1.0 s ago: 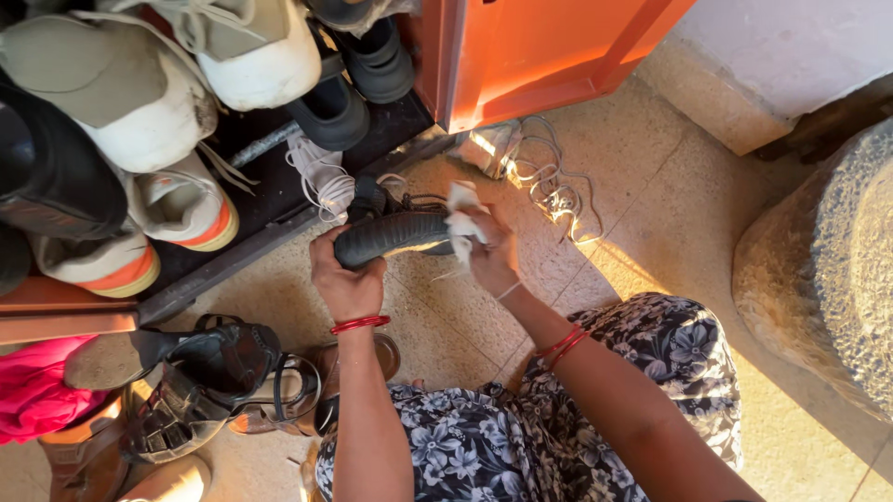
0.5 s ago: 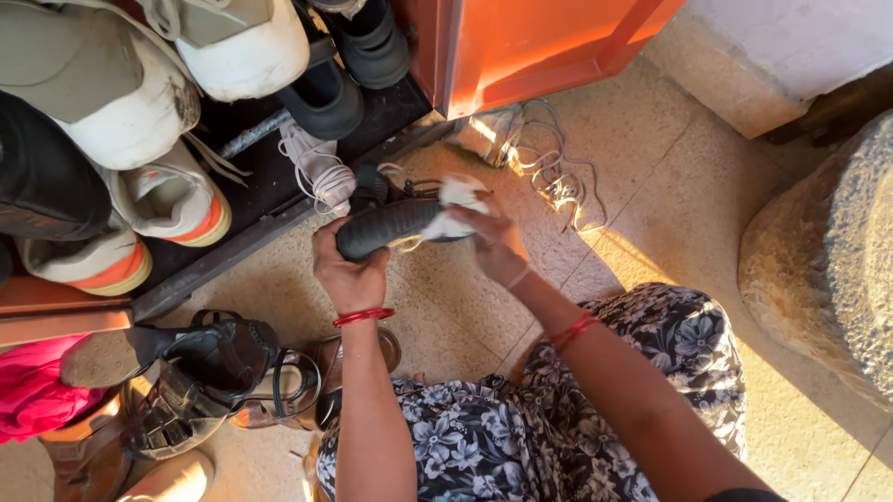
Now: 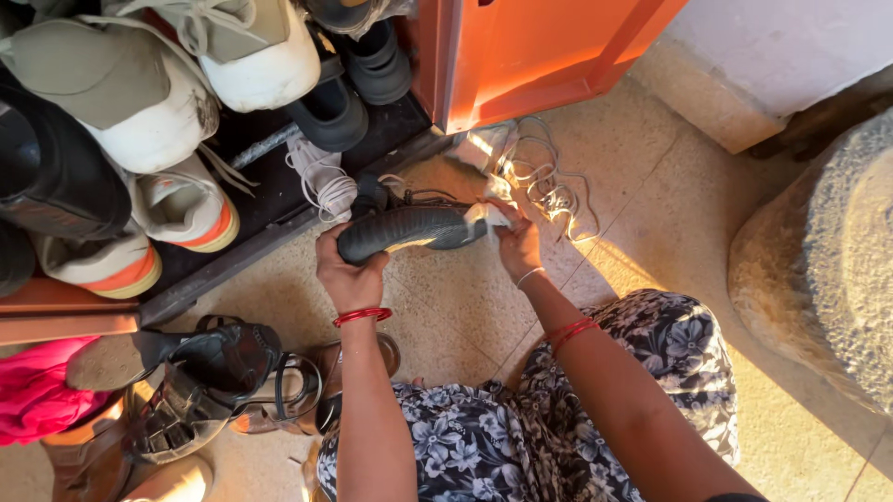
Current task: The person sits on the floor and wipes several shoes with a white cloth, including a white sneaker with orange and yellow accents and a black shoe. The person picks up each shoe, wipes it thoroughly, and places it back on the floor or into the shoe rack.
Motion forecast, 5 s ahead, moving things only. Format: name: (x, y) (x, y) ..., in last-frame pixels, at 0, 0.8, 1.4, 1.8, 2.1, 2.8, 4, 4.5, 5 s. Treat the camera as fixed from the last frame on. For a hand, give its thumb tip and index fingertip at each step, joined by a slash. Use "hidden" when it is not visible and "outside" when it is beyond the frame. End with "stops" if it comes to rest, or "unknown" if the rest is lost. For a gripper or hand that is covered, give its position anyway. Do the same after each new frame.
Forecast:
black ribbed sneaker: (414, 227) (433, 215) (402, 220) (409, 219) (399, 218) (413, 222) (396, 224) (439, 237) (523, 250)
white cloth: (488, 216) (360, 231) (451, 185) (454, 178) (414, 205) (465, 213) (414, 208) (457, 211) (530, 205)
left hand: (382, 252)/(354, 228) (382, 234)/(357, 213) (385, 245)/(364, 218) (385, 243)/(365, 219) (386, 240)/(358, 217) (390, 243)/(371, 217) (402, 242)/(374, 209) (459, 245)/(424, 224) (541, 256)/(515, 227)
right hand: (498, 232)/(491, 203) (389, 258)/(360, 243) (464, 215)/(467, 160) (463, 196)/(452, 170) (424, 238)/(425, 200) (457, 190)/(457, 187) (403, 207)/(404, 191) (447, 190)/(448, 188) (531, 210)/(528, 208)

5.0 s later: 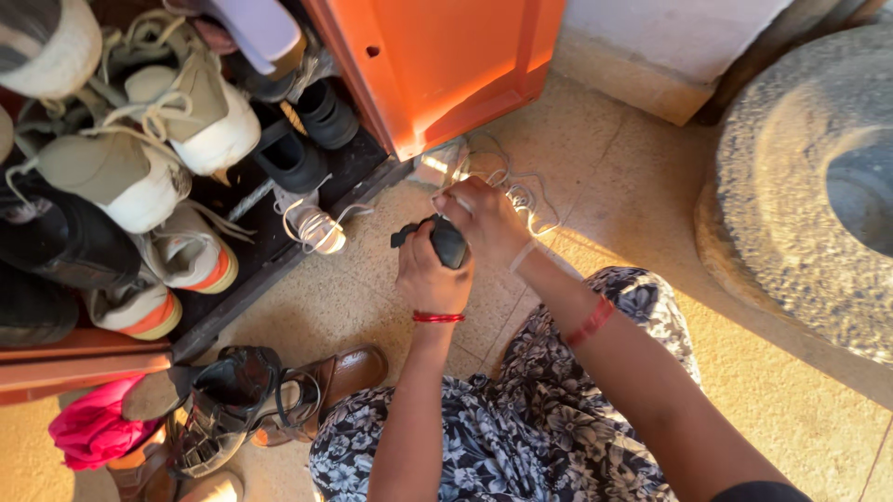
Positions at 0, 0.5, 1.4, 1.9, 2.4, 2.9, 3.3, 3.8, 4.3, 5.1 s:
black ribbed sneaker: (444, 241) (400, 212) (391, 228) (350, 274) (361, 297) (362, 289) (370, 287) (364, 270) stops
white cloth: (446, 204) (420, 191) (398, 200) (365, 238) (400, 271) (391, 270) (417, 261) (373, 256) (433, 243) (417, 257)
left hand: (463, 245)/(431, 223) (440, 198)/(403, 178) (436, 250)/(355, 190) (365, 281)/(308, 259) (352, 304)/(299, 286) (350, 280)/(284, 288) (348, 279)/(293, 285) (360, 270)/(294, 269) (350, 266)/(291, 266) (347, 271)/(281, 269)
right hand: (445, 207)/(448, 207) (421, 223)/(415, 213) (402, 229)/(397, 210) (383, 264)/(380, 238) (419, 283)/(394, 266) (412, 287)/(382, 277) (441, 282)/(414, 274) (394, 273)/(378, 252) (460, 262)/(434, 256) (441, 275)/(412, 263)

